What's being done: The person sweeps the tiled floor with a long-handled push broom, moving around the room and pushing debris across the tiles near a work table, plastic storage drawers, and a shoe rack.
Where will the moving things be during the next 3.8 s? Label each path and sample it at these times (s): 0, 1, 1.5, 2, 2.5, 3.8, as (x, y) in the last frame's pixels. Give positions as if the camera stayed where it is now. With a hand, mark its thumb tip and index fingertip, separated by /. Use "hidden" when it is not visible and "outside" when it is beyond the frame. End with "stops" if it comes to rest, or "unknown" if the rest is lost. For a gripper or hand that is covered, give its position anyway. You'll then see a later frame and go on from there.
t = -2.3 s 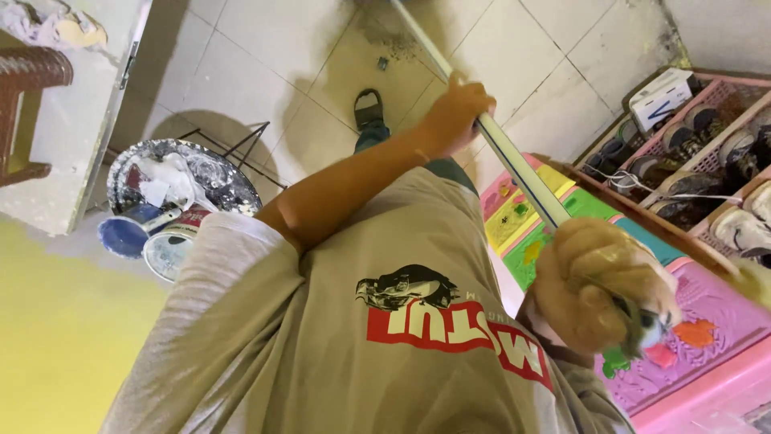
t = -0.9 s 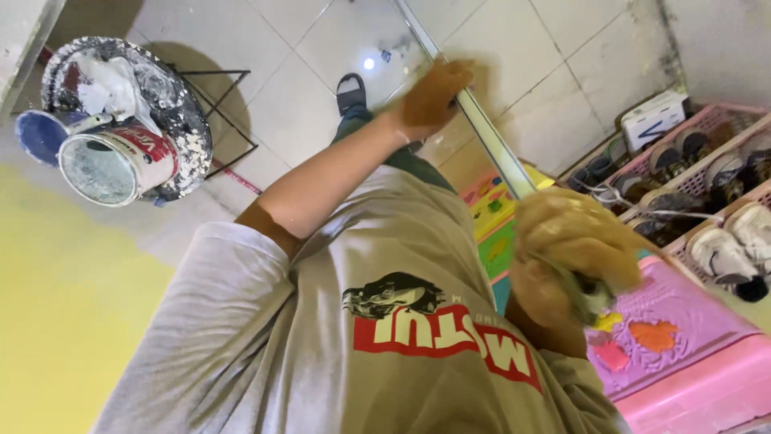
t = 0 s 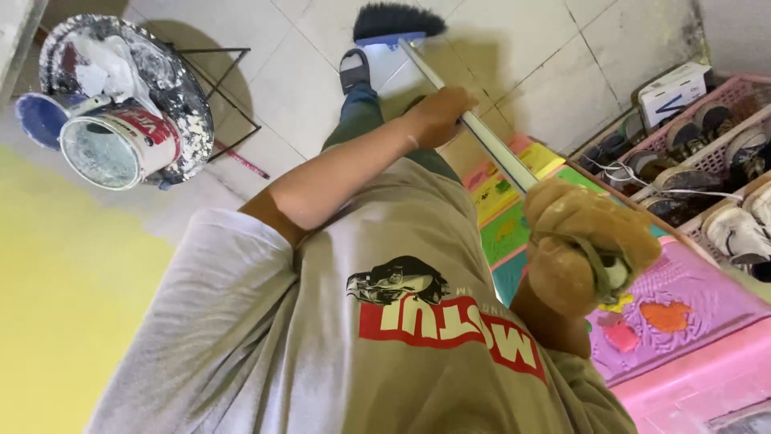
long-handled broom with black bristles: (470, 121) (613, 1) (534, 164) (509, 107) (473, 194) (388, 200)
right hand: (551, 245)/(566, 231) (590, 98)/(592, 101) (619, 262)/(636, 263) (550, 207)/(560, 206) (511, 313)/(523, 311) (384, 308)/(394, 314)

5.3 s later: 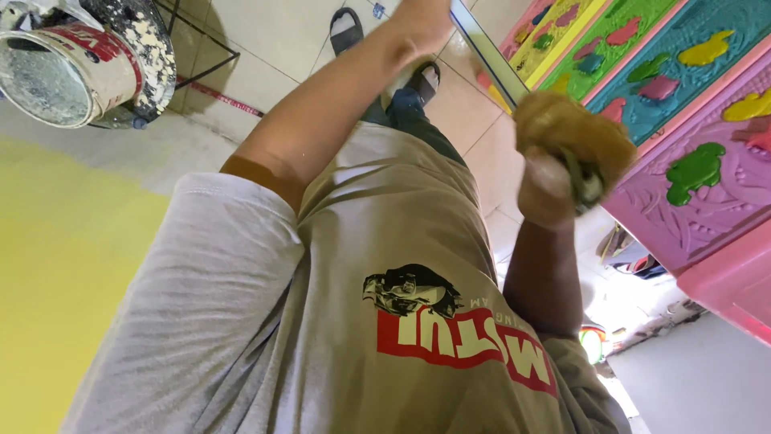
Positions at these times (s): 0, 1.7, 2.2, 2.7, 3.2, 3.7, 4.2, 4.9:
long-handled broom with black bristles: (467, 27) (422, 188) (432, 197) (426, 227) (480, 243) (512, 275) (482, 219) (528, 279)
right hand: (531, 150)/(546, 132) (451, 240)/(456, 239) (466, 355)/(474, 349) (447, 379)/(465, 369) (541, 390)/(549, 376) (616, 432)/(618, 422) (531, 332)/(535, 331) (626, 412)/(623, 403)

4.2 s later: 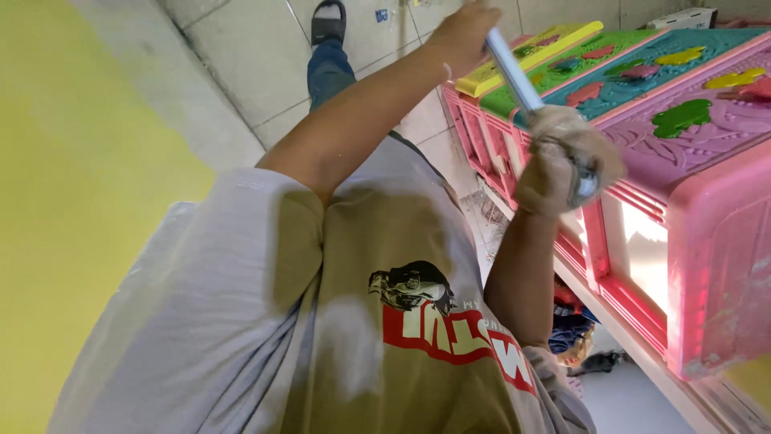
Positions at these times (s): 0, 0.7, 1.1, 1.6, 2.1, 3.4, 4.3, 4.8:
long-handled broom with black bristles: (498, 46) (518, 148) (538, 148) (471, 70) (460, 127) (478, 205) (477, 272) (502, 276)
left hand: (490, 47)/(495, 23) (502, 150)/(504, 142) (518, 146)/(527, 139) (447, 52)/(456, 44) (447, 107)/(450, 104) (459, 161)/(466, 152) (459, 248)/(468, 244) unknown
right hand: (553, 148)/(561, 144) (649, 281)/(639, 276) (658, 320)/(666, 313) (526, 184)/(525, 190) (522, 250)/(530, 248) (505, 315)/(500, 310) (547, 421)/(548, 416) (521, 336)/(531, 334)

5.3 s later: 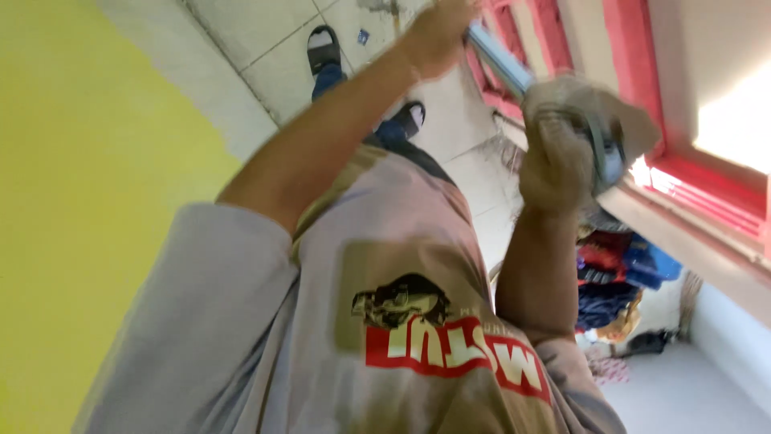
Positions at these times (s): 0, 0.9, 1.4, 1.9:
long-handled broom with black bristles: (482, 40) (488, 176) (403, 94) (436, 174)
left hand: (472, 55)/(473, 44) (484, 165)/(489, 153) (403, 73)/(408, 72) (434, 151)/(440, 148)
right hand: (543, 122)/(534, 114) (617, 367)/(626, 354) (445, 211)/(449, 213) (481, 317)/(493, 316)

